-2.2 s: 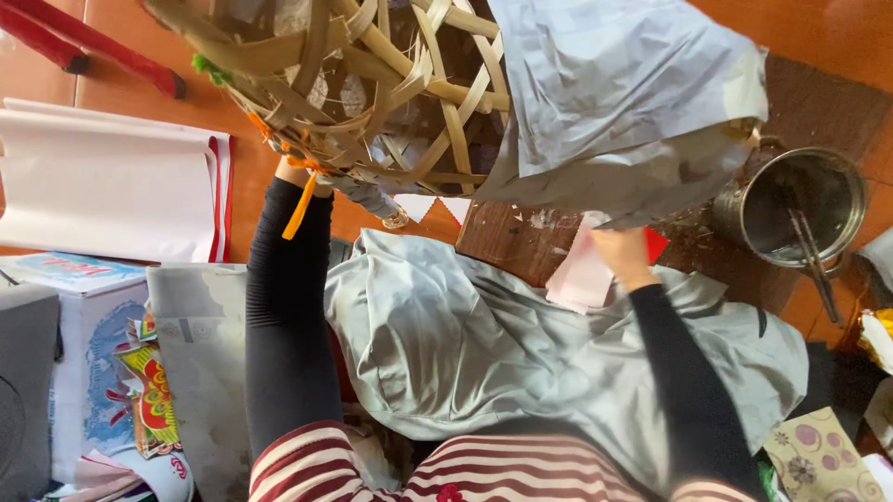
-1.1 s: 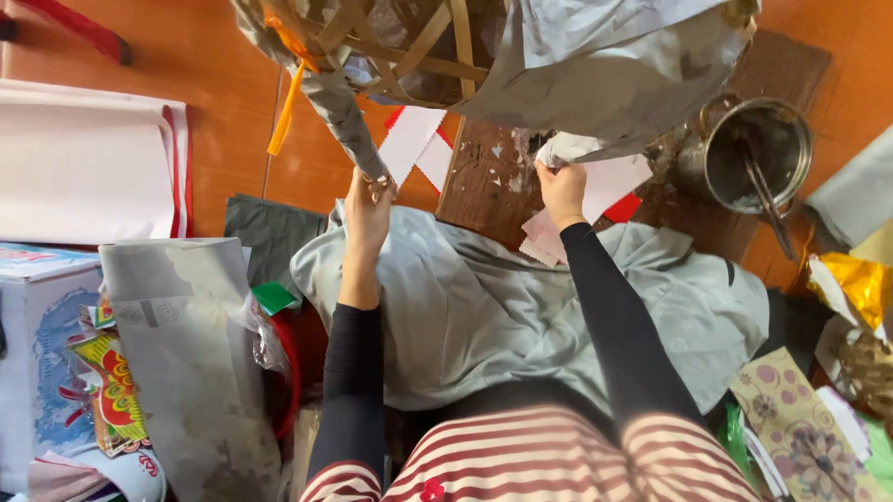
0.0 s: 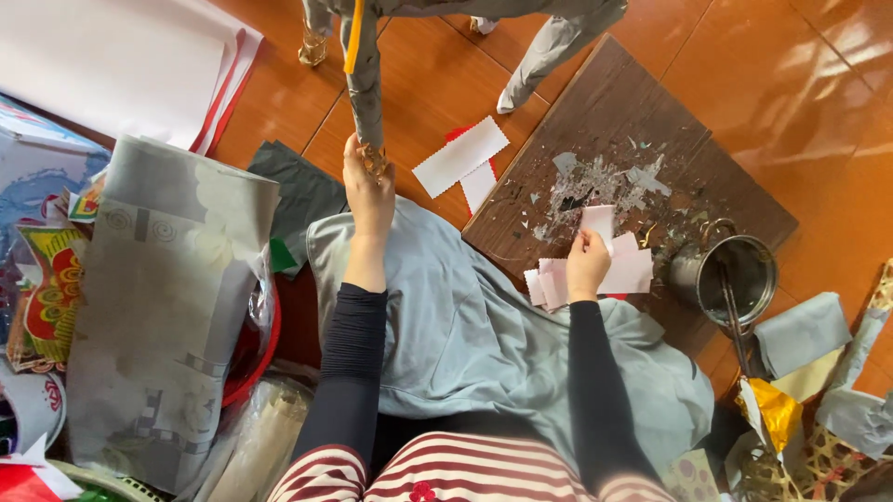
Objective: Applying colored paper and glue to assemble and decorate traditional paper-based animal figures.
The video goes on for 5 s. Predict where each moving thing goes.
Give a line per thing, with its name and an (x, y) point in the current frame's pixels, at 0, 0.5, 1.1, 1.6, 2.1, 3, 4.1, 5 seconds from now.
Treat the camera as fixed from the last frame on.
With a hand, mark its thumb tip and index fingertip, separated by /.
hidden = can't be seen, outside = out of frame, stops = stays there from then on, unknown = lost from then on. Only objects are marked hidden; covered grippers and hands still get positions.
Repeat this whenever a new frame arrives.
bamboo animal figure partly covered in gray paper: (467, 7) (472, 6) outside (580, 115) (570, 146) (562, 133) outside (507, 10)
short pale pink paper strip: (597, 227) (608, 219) (611, 208) stops
left hand: (390, 165)/(357, 134) (390, 169)/(355, 139) (389, 170)/(369, 146) (366, 85)/(348, 14) (555, 233)/(549, 224) (551, 232)/(541, 213) (345, 93)/(315, 55) (353, 107)/(327, 81)
right hand: (581, 234)/(583, 227) (587, 236)/(588, 231) (532, 80)/(608, 34) (619, 72)/(621, 66) (601, 117)/(579, 127) (589, 109)/(589, 100) (516, 105)/(539, 69) (511, 97)/(515, 85)

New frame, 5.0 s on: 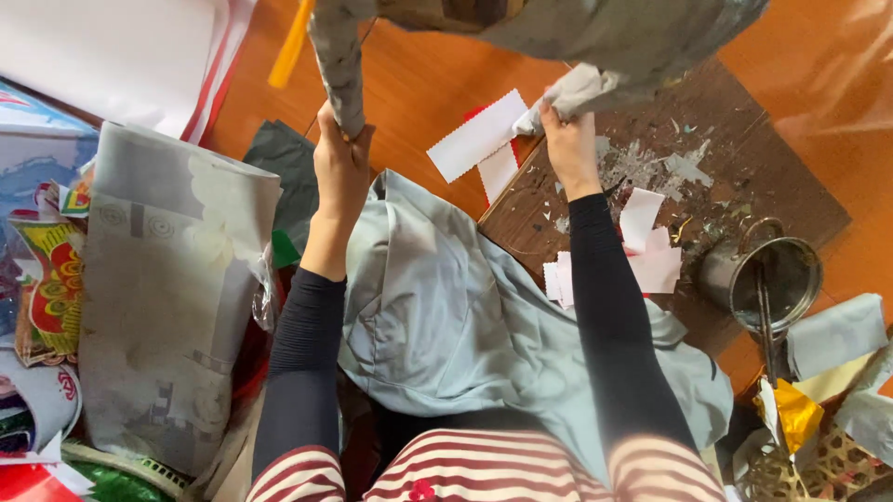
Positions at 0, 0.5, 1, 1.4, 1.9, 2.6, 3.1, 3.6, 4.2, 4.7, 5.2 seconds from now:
bamboo animal figure partly covered in gray paper: (544, 25) (527, 15) (474, 26) (477, 38) (545, 15) (605, 274) stops
left hand: (369, 131)/(342, 104) (365, 147)/(327, 104) (356, 188)/(345, 173) (359, 191)/(349, 181) (344, 186)/(346, 185) (427, 267)/(424, 257) (340, 336)/(319, 318) (442, 355)/(440, 350) (552, 422)/(555, 409) (569, 449)/(576, 432) (567, 445)/(573, 429)
right hand: (539, 117)/(544, 104) (561, 134)/(566, 88) (566, 89)/(569, 49) (546, 117)/(545, 91) (525, 175)/(533, 137) (604, 264)/(568, 244) (520, 350)/(504, 341) (555, 361)/(545, 351) outside outside outside

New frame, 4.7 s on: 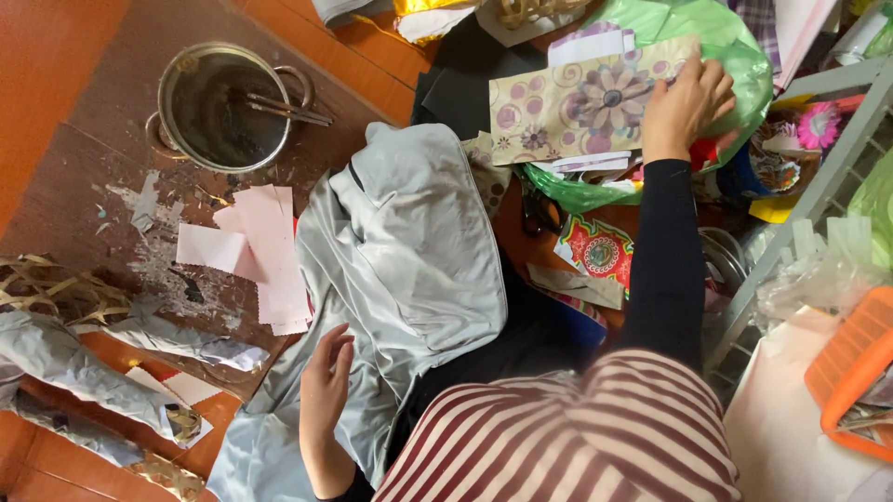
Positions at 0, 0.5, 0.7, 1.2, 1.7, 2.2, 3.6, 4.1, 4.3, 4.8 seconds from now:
beige floral paper sheet: (593, 102) (472, 169) stops
stack of folded white-backed purple plaid papers: (590, 46) (590, 46) (587, 65) outside (260, 333) (256, 365) (226, 384) (246, 406) (215, 465) outside
left hand: (349, 347)/(345, 327) (347, 349)/(343, 330) (344, 348)/(339, 330) (347, 332)/(346, 313) (278, 365)/(277, 344) (298, 372)/(262, 371) (265, 426)/(259, 421) (318, 376)/(308, 364) (302, 416)/(296, 393) outside/(293, 495)
right hand: (656, 84)/(699, 49) (568, 59)/(582, 37) (585, 67)/(598, 51) outside (316, 357)/(292, 361) (314, 328)/(318, 333) (313, 297)/(307, 300) (325, 307)/(313, 309) (293, 326)/(275, 326) (295, 342)/(259, 294)

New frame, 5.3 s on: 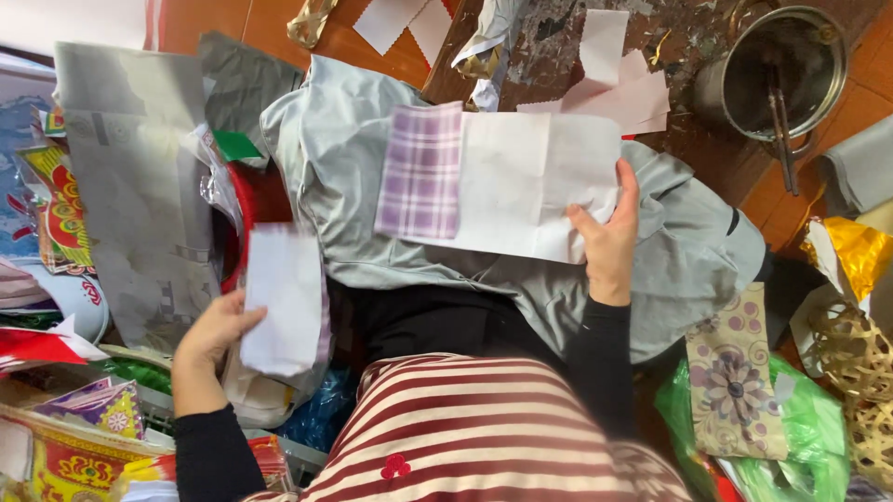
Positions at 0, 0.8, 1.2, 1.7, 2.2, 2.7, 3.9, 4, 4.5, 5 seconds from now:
purple plaid paper sheet with white back: (495, 181) (526, 192) (545, 196) (595, 192) (559, 177) (501, 226) (788, 305) (756, 320) (645, 253) (638, 308)
left hand: (265, 312)/(269, 300) (472, 215)/(457, 195) (452, 199)/(446, 198) (448, 222)/(454, 208) (528, 263)/(533, 248) (462, 192)/(471, 164) (570, 221)/(593, 216) (558, 215)/(580, 210) (550, 215)/(567, 201) (570, 266)/(577, 250)
right hand: (570, 209)/(619, 160) (588, 212)/(595, 191) (631, 209)/(640, 201) (672, 234)/(713, 202) (541, 234)/(548, 231) (479, 307)/(474, 296) (638, 273)/(666, 264) (672, 280)/(694, 280) outside (779, 278)/(784, 275)

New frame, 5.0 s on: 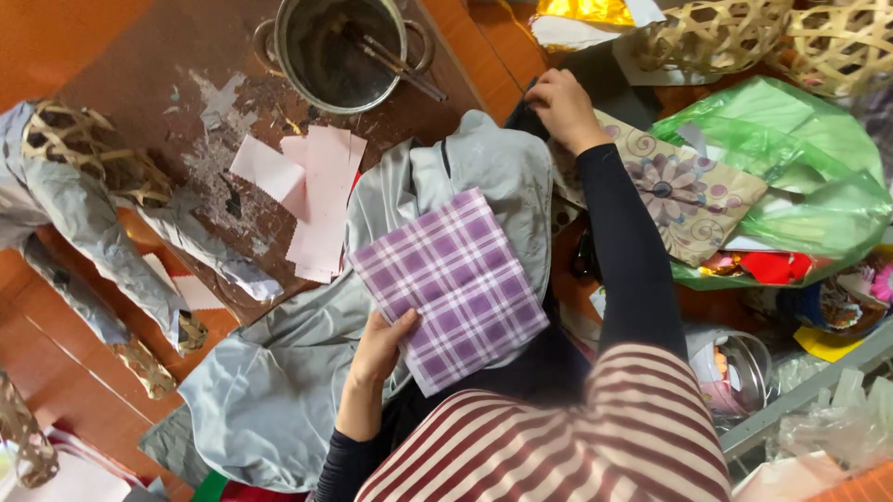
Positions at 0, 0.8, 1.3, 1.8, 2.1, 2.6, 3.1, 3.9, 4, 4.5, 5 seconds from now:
purple plaid paper sheet with white back: (449, 290) (449, 276) (467, 277) (430, 288) stops
dark gray paper sheets: (170, 446) (170, 446) (170, 446) (170, 446) (170, 446) (170, 446) (170, 446) (227, 448) (223, 450) stops
black paper sheet: (603, 84) (562, 79) (586, 82) (515, 69) (467, 76) (460, 104) (482, 98) (292, 316) stops
left hand: (412, 311)/(412, 290) (409, 312)/(412, 283) (420, 314)/(428, 297) (393, 312)/(404, 291) (378, 313)/(386, 295) (364, 317)/(370, 301) (248, 460)/(246, 454) (281, 438)/(281, 434) (277, 441)/(278, 437) (271, 443)/(273, 440) (270, 435)/(273, 439)
right hand: (532, 105)/(530, 100) (543, 98)/(540, 97) (531, 81)/(536, 81) (518, 72)/(520, 59) (503, 58)/(513, 66) (515, 3)/(517, 10) (613, 5)/outside (449, 98)/(437, 63) (447, 107)/(434, 76) (409, 151)/(393, 129) (384, 180)/(370, 159)

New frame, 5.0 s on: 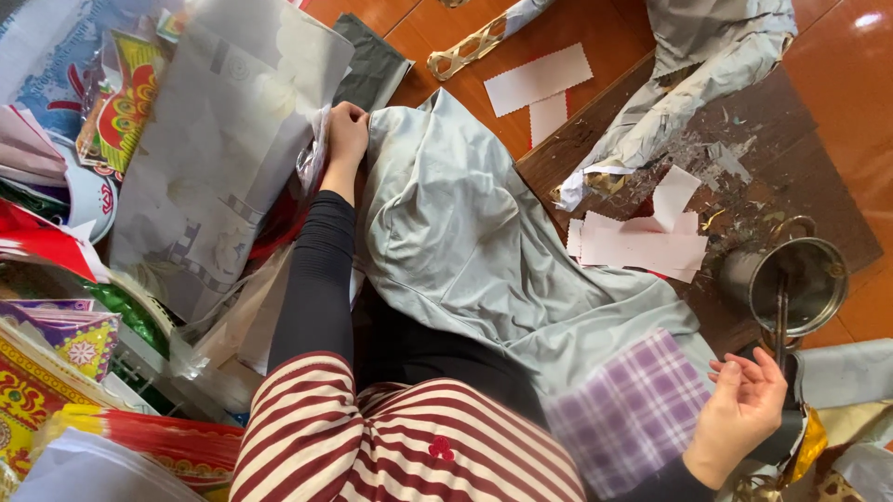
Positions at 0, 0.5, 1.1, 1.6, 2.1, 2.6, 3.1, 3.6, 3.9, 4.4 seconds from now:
dark gray paper sheets: (370, 67) (368, 69) (364, 64) (444, 54) (536, 181) (518, 188) (493, 169) (482, 156) (312, 58) (232, 82)
single dark gray paper piece: hidden hidden hidden hidden hidden hidden (535, 196) (559, 214) (563, 206) (567, 235)
left hand: (370, 113)/(364, 114) (369, 113)/(333, 100) (370, 117)/(330, 105) (409, 89)/(411, 82) (469, 176)/(475, 168) (485, 211)/(489, 189) (476, 174)/(473, 169) (465, 105)/(455, 110) (230, 54)/(237, 58) (187, 100)/(133, 83)
right hand: (731, 362)/(752, 354) (643, 357)/(649, 335) outside (517, 296)/(528, 290) (496, 235)/(497, 220) (482, 221)/(494, 230) (525, 214)/(526, 215) (572, 228)/(569, 242) (604, 232)/(610, 227) (558, 238)/(590, 217)

